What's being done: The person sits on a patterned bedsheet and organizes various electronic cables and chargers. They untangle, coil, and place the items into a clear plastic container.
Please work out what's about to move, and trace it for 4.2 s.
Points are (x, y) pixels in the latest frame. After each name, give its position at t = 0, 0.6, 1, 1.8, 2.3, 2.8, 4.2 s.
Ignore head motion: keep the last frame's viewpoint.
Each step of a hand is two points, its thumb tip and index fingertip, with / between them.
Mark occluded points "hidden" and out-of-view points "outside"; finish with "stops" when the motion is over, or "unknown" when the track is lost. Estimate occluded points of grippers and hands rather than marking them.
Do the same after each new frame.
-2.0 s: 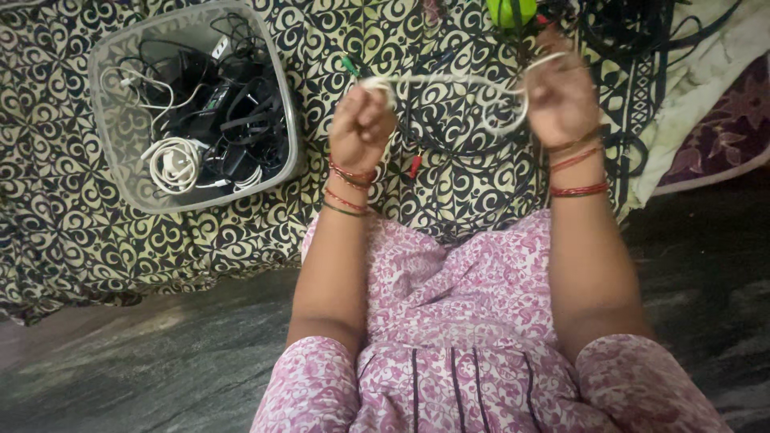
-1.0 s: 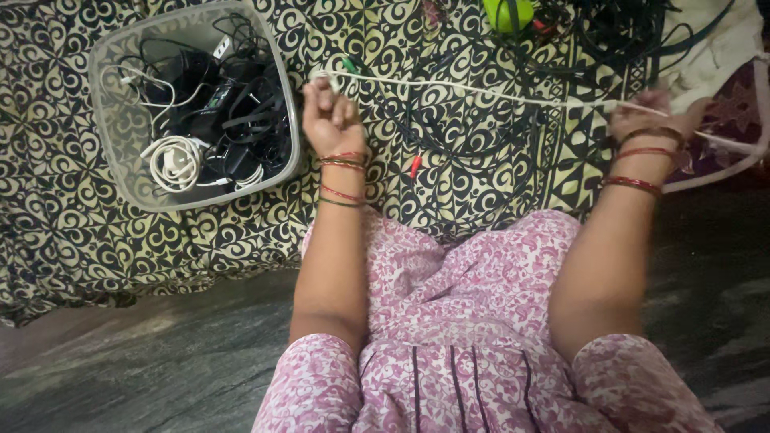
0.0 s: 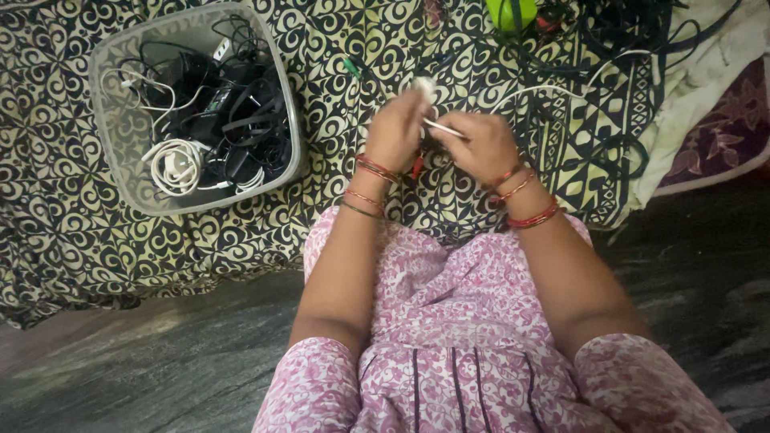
white charging cable: (426, 96) (441, 103) (449, 110) (444, 106) (444, 120) (446, 113) (448, 124)
left hand: (425, 107)/(427, 93) (442, 121)/(452, 93) (441, 125)/(445, 111) (443, 125)/(443, 115) (442, 145)/(460, 112) (437, 136)/(444, 108) (428, 100)/(447, 127)
right hand: (439, 129)/(441, 128) (452, 110)/(445, 108) (464, 119)/(470, 111) (457, 135)/(461, 131) (460, 107)/(456, 116) (452, 131)/(458, 125) (439, 130)/(440, 105)

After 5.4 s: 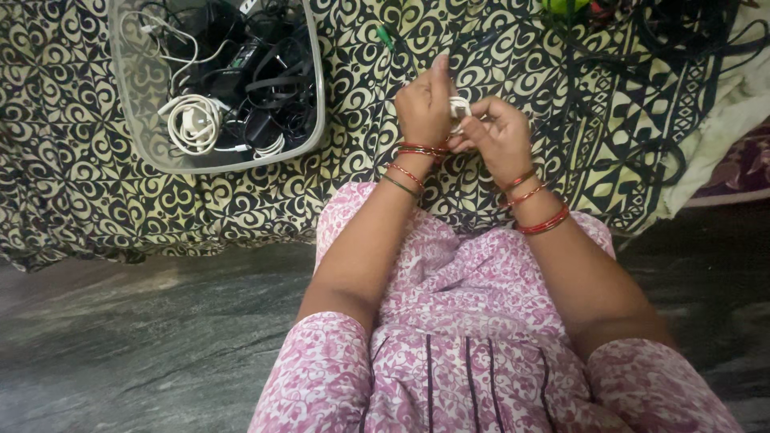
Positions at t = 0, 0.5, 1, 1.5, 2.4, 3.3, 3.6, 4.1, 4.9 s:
white charging cable: (458, 107) (470, 92) (356, 37) (259, 4) (279, 13) stops
black cable with red plugs: (598, 8) (598, 8) (598, 8) (598, 8) (598, 8) (598, 30) (439, 62) (421, 58) (479, 99)
left hand: (444, 60)/(454, 91) (492, 83)/(483, 82) (379, 35)/(361, 25) (312, 24)/outside (457, 71)/(466, 59) (449, 71)/(471, 63) (412, 55)/(425, 44) (376, 41)/(406, 39) (499, 109)/(491, 82)
right hand: (465, 118)/(465, 117) (501, 90)/(485, 92) (492, 168)/(469, 164) (492, 368)/(455, 357) (529, 108)/(528, 68) (563, 44)/(572, 28) (454, 103)/(457, 92) (626, 15)/(625, 23) outside

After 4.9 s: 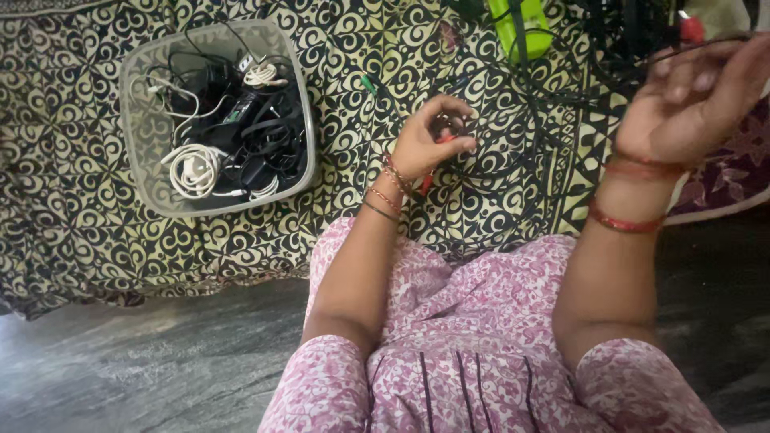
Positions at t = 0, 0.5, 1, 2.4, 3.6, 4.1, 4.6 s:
black cable with red plugs: (450, 127) (439, 96) (439, 112) (449, 106) (317, 97) (422, 107) (429, 123)
left hand: (469, 135)/(460, 113) (381, 92)/(389, 104) (446, 123)/(422, 117) (441, 120)/(435, 93) (323, 85)/(305, 68) (429, 111)/(428, 97) (425, 117)/(436, 120)
right hand: (754, 64)/(712, 72) (726, 40)/(708, 49) (683, 38)/(670, 43) (466, 114)/(458, 70) (685, 40)/(699, 30) (525, 84)/(525, 60) (608, 35)/(599, 46)

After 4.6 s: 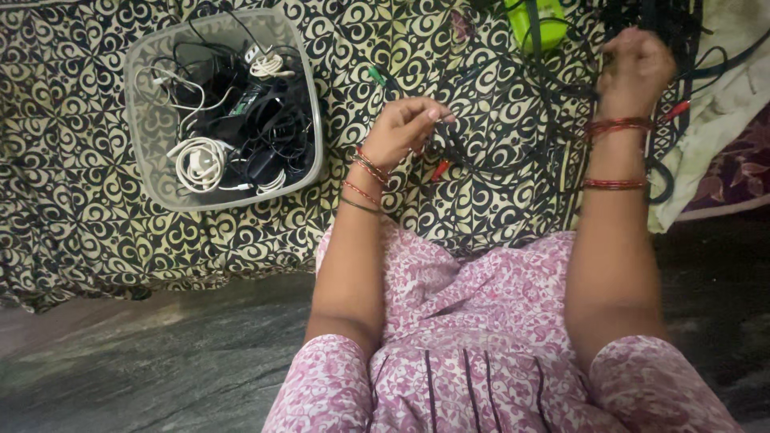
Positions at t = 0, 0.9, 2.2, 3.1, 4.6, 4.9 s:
black cable with red plugs: (438, 118) (444, 119) (467, 119) (468, 121) (470, 116) (469, 126)
left hand: (435, 112)/(446, 115) (429, 113)/(439, 107) (460, 133)/(473, 107) (461, 137)/(476, 111) (460, 127)/(467, 106) (466, 140)/(480, 114)
right hand: (628, 30)/(619, 42) (461, 104)/(445, 73) (486, 90)/(483, 91) (479, 96)/(475, 97) (474, 119)/(486, 113) (486, 100)/(493, 99)

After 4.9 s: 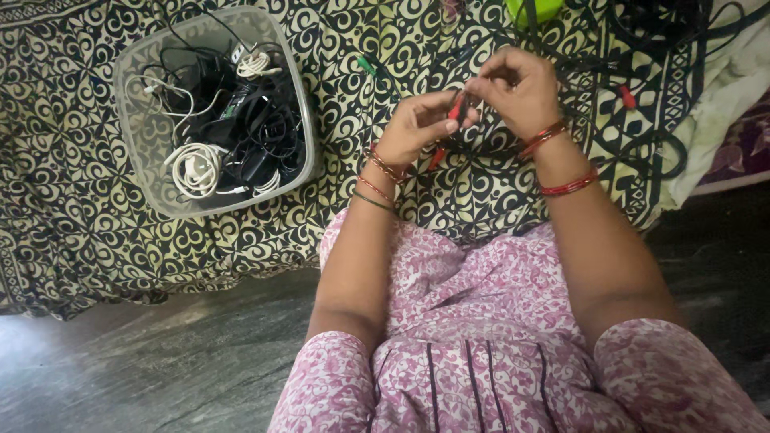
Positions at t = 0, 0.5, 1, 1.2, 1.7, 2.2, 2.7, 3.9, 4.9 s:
black cable with red plugs: (460, 108) (432, 82) (459, 118) (418, 92) (391, 77) (349, 69) (316, 60) (367, 55) (443, 85)
left hand: (456, 124)/(470, 95) (434, 93)/(434, 61) (457, 119)/(465, 122) (409, 86)/(433, 87) (374, 77)/(398, 59) (327, 71)/(342, 47) (327, 63)/(318, 42) (389, 86)/(368, 34) (447, 98)/(447, 84)
right hand: (475, 79)/(483, 77) (446, 119)/(452, 111) (465, 104)/(476, 99) (471, 88)/(479, 92) (471, 75)/(474, 81) (631, 5)/(628, 1) (590, 77)/(582, 69) (485, 146)/(483, 142) (456, 133)/(460, 127)

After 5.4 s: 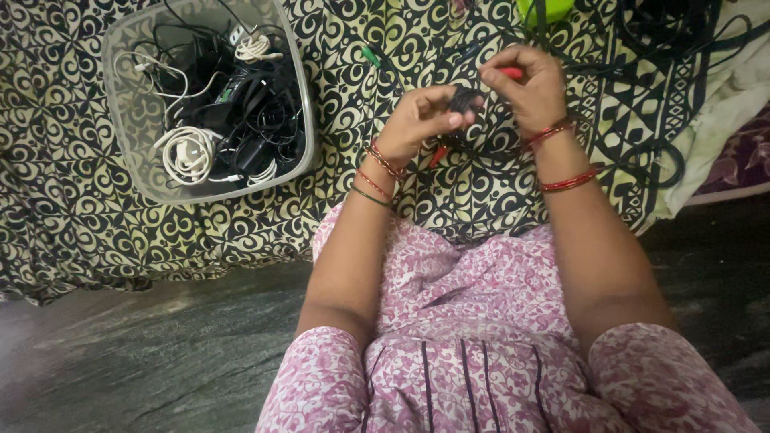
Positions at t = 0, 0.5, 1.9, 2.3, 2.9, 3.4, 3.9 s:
black cable with red plugs: (464, 100) (440, 84) (451, 112) (448, 117) (427, 109) (436, 99) (429, 101)
left hand: (460, 120)/(473, 103) (419, 80)/(433, 77) (441, 73)/(452, 102) (433, 72)/(438, 109) (398, 71)/(421, 86) (450, 79)/(460, 73) (454, 85)/(446, 82)
right hand: (485, 74)/(487, 71) (465, 105)/(450, 75) (463, 97)/(462, 88) (465, 95)/(462, 94) (438, 112)/(443, 104) (474, 94)/(463, 98) (458, 97)/(446, 100)

